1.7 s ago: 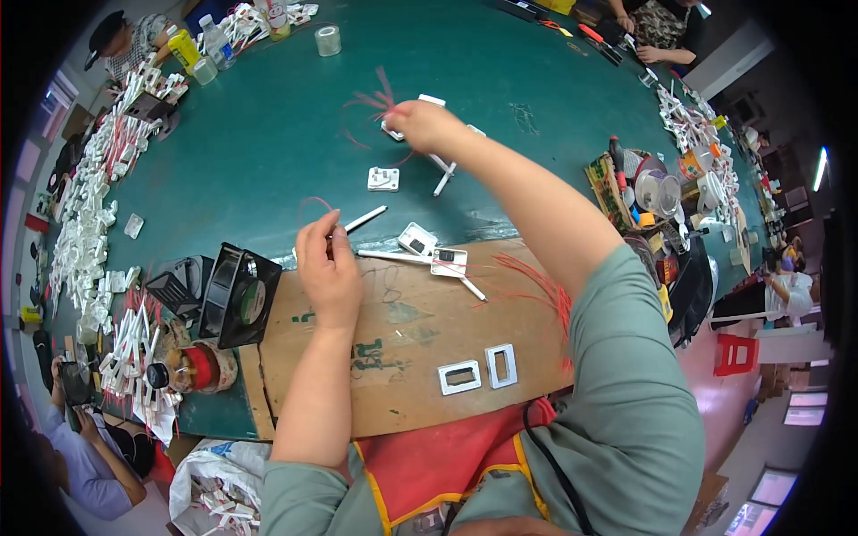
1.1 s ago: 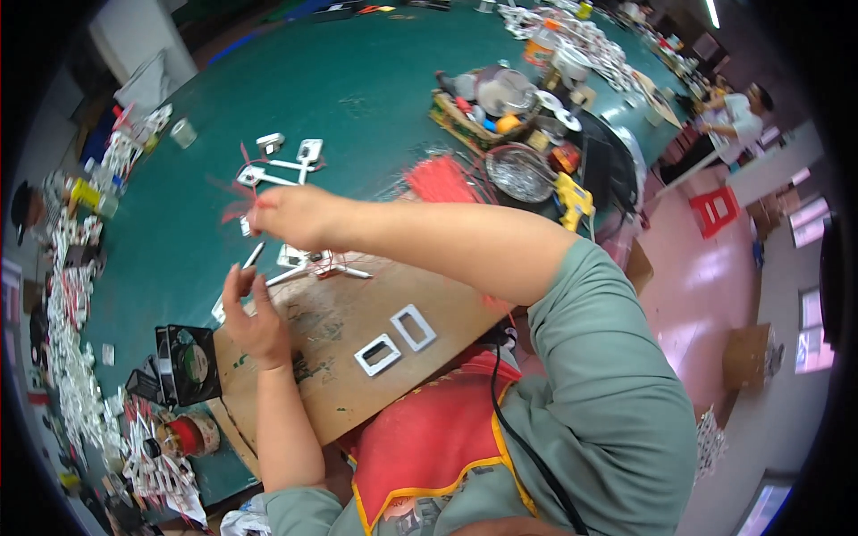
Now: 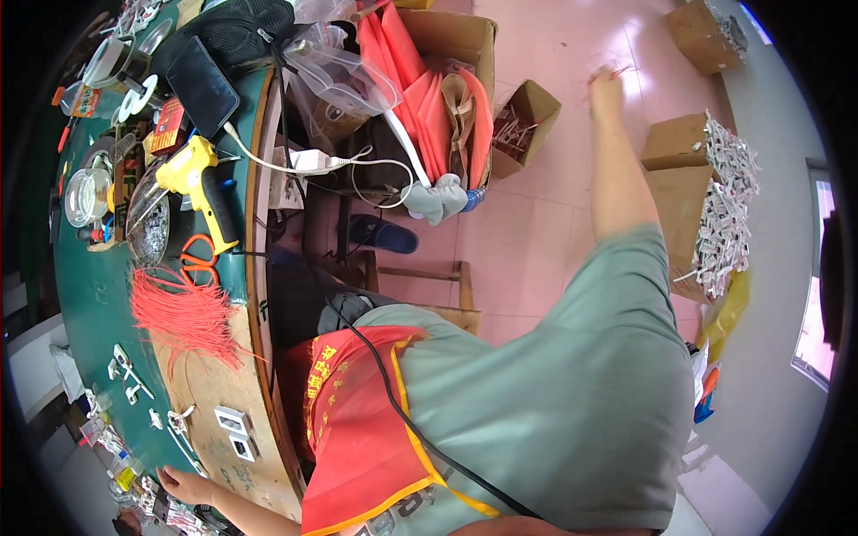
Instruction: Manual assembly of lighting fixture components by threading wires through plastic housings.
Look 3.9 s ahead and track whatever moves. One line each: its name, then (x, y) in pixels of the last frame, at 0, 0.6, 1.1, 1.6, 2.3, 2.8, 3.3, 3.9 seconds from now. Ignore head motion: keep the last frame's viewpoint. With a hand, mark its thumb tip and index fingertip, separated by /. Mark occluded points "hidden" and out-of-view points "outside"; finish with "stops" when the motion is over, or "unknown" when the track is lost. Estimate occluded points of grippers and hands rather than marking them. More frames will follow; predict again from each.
white plastic housing with stem: (180, 429) (180, 429) (180, 429) (166, 438) (163, 442) (167, 430) (172, 430) (174, 437)
left hand: (162, 466)/(158, 467) (174, 467)/(168, 467) (187, 436)/(183, 435) (181, 438)/(176, 440) (179, 442)/(172, 443) (177, 430)/(180, 424) (183, 434)/(186, 428) (188, 436)/(189, 430)
right hand: (600, 70)/(599, 76) (542, 176)/(541, 179) outside (164, 412)/(144, 412) (171, 411)/(165, 402) (152, 418)/(152, 402) stops

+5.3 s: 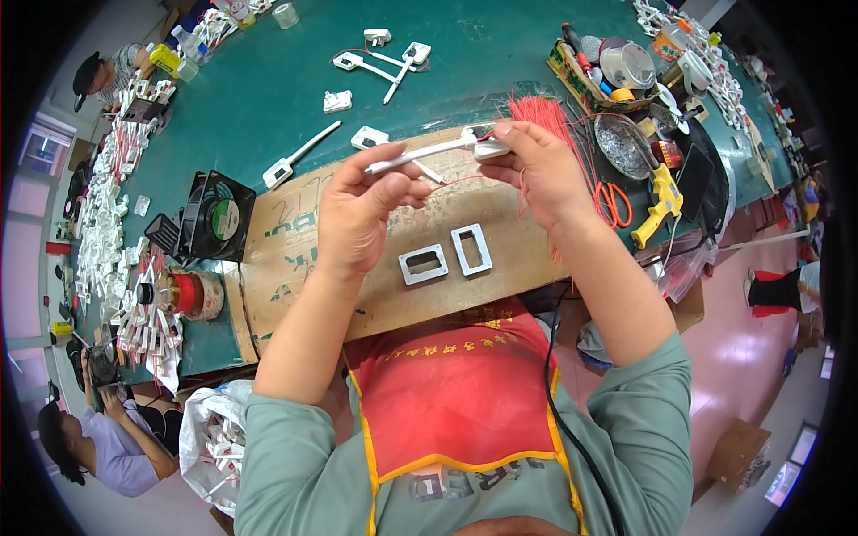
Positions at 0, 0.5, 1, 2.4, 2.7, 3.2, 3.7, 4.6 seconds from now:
white plastic housing with stem: (459, 143) (445, 148) (423, 172) (411, 169) (411, 172) (410, 173) (411, 176) (416, 179)
pair of thin red wires: (491, 135) (480, 145) (459, 169) (437, 174) (439, 182) (435, 186) (437, 187) (446, 188)
left hand: (390, 175)/(395, 148) (362, 154)/(384, 145) (395, 155)/(407, 159) (347, 146)/(393, 150) (352, 147)/(398, 153) (350, 149)/(397, 154) (358, 150)/(398, 156) (368, 150)/(406, 158)
right hand: (503, 124)/(491, 130) (495, 139)/(482, 143) (470, 158)/(462, 183) (456, 183)/(453, 174) (465, 190)/(456, 180) (454, 192)/(446, 180) (453, 190)/(451, 186) (454, 194)/(455, 186)

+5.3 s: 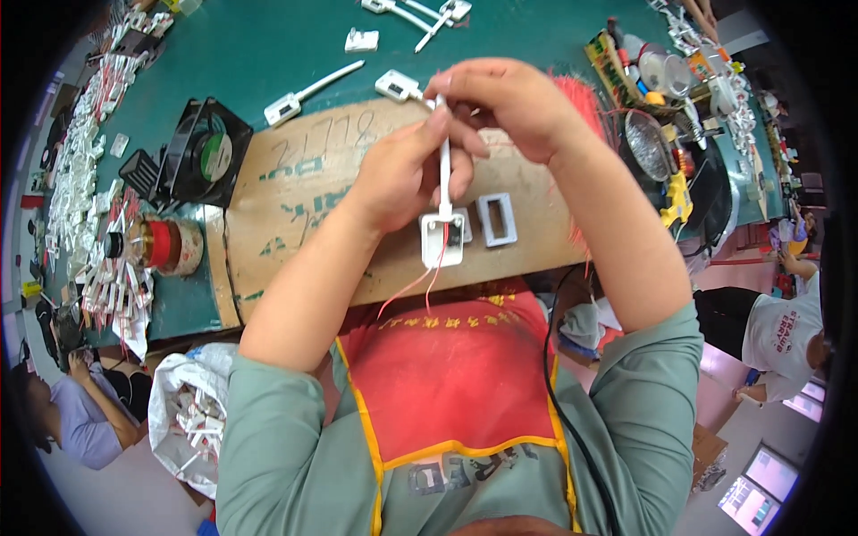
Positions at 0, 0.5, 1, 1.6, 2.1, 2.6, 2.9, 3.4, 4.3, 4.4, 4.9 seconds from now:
white plastic housing with stem: (445, 201) (440, 211) (443, 206) (418, 149) (413, 144) (409, 140) (399, 135) (251, 125) hidden hidden hidden
pair of thin red wires: (436, 261) (448, 77) (447, 64) (311, 37) (288, 50) (292, 54) (296, 46) (126, 54) hidden hidden hidden
left hand: (434, 108)/(478, 152) (433, 114)/(476, 160) (430, 108)/(474, 152) (374, 90)/(411, 104) (368, 93)/(400, 101) (349, 80)/(390, 95) (341, 75)/(384, 89) (155, 61)/(215, 57) (126, 53)/(118, 49) outside (444, 29)/(440, 25)
right hand: (443, 77)/(429, 92) (458, 40)/(445, 58) (464, 34)/(443, 53) (450, 182)/(456, 172) (446, 167)/(452, 164) (453, 168)/(453, 162) (452, 184)/(452, 181) (489, 209)/(483, 178) (580, 181)/(583, 172) (571, 178)/(574, 169) (588, 201)/(588, 194)

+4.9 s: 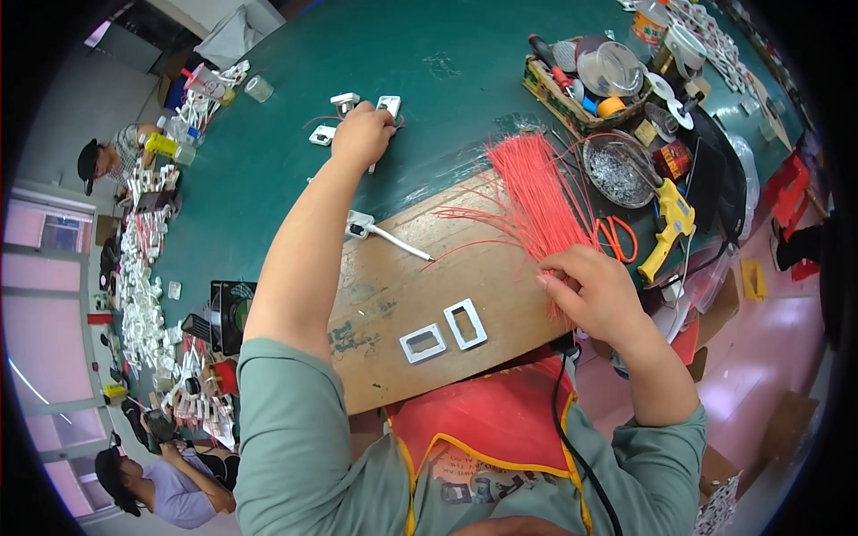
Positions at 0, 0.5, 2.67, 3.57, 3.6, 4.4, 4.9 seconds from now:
white plastic housing with stem: (385, 117) (384, 132) (429, 193) (429, 193) (429, 193) (376, 206) (399, 284)
left hand: (391, 131)/(388, 126) (380, 146)/(379, 140) (166, 376)/(161, 377) (118, 239)/(114, 225) (146, 218)/(143, 201) (346, 186)/(346, 188) (388, 218)/(399, 221)
right hand: (548, 282)/(550, 271) (457, 225)/(455, 186) (786, 275)/(783, 269) (573, 253)/(587, 241) (568, 254)/(585, 243) (551, 244)/(565, 241) (565, 237)/(570, 237)

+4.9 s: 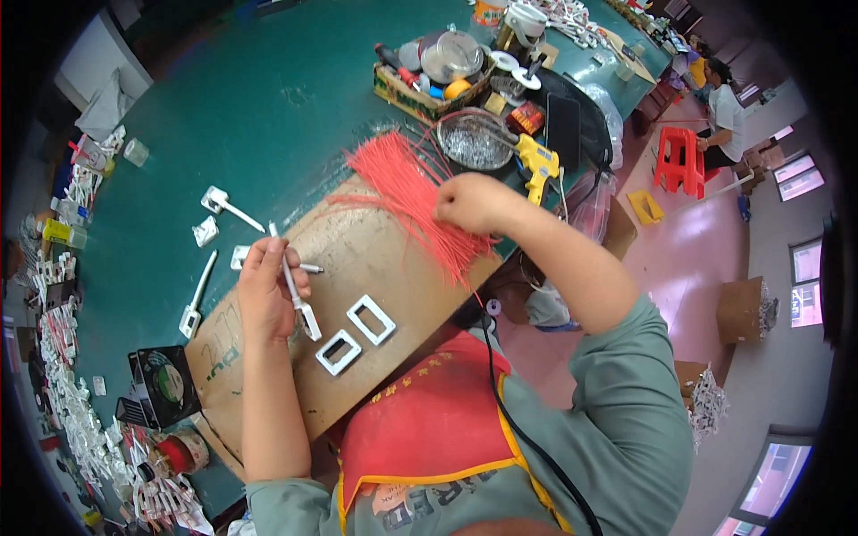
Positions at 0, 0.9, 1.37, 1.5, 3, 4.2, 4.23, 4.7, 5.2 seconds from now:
white plastic housing with stem: (298, 303) (322, 307) (322, 297) (323, 297) (325, 300) (332, 295) (331, 295) (281, 275) (280, 269)
pair of thin red wires: hidden (378, 145) (315, 121) (318, 123) (312, 136) (312, 211) (313, 213) (179, 221) (184, 222)
left hand: (272, 241)/(282, 242) (313, 260)/(317, 249) (319, 263)/(318, 249) (320, 263)/(318, 250) (321, 264)/(320, 250) (322, 258)/(323, 246) (322, 258)/(323, 246) (236, 240)/(235, 242) (241, 244)/(234, 248)
right hand: (440, 214)/(445, 214) (369, 184)/(364, 190) (302, 172)/(304, 176) (303, 174)/(304, 175) (302, 200)/(302, 198) (301, 196)/(303, 199) (302, 197)/(305, 201) (310, 272)/(312, 256) (298, 280)/(302, 272)

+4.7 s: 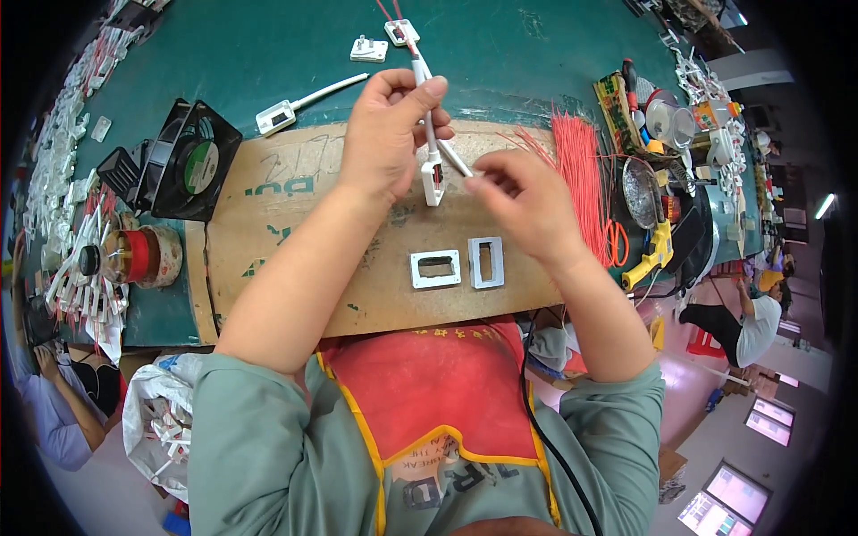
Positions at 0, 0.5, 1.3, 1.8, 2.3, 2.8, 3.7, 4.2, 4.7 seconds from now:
white plastic housing with stem: (446, 151) (446, 151) (446, 151) (446, 151) (446, 151) (446, 151) (446, 151) (448, 122) (499, 120)
white plastic housing with stem: (433, 153) (434, 146) (410, 134) (347, 86) (48, 144) hidden hidden hidden hidden
white square plastic cover: hidden hidden hidden (408, 192) (469, 178) outside hidden hidden hidden
pair of thin red wires: (391, 13) (389, 19) (353, 31) (259, 6) hidden hidden hidden hidden hidden
left hand: (440, 85)/(423, 85) (444, 93)/(420, 89) (383, 62)/(378, 66) (303, 23)/(299, 28) unknown
right hand: (478, 178)/(483, 163) (447, 171)/(452, 167) (444, 190)/(443, 190) (438, 206)/(441, 167) (475, 200)/(475, 163) outside (577, 202)/(588, 199) (597, 216)/(597, 218) (567, 221)/(583, 226)

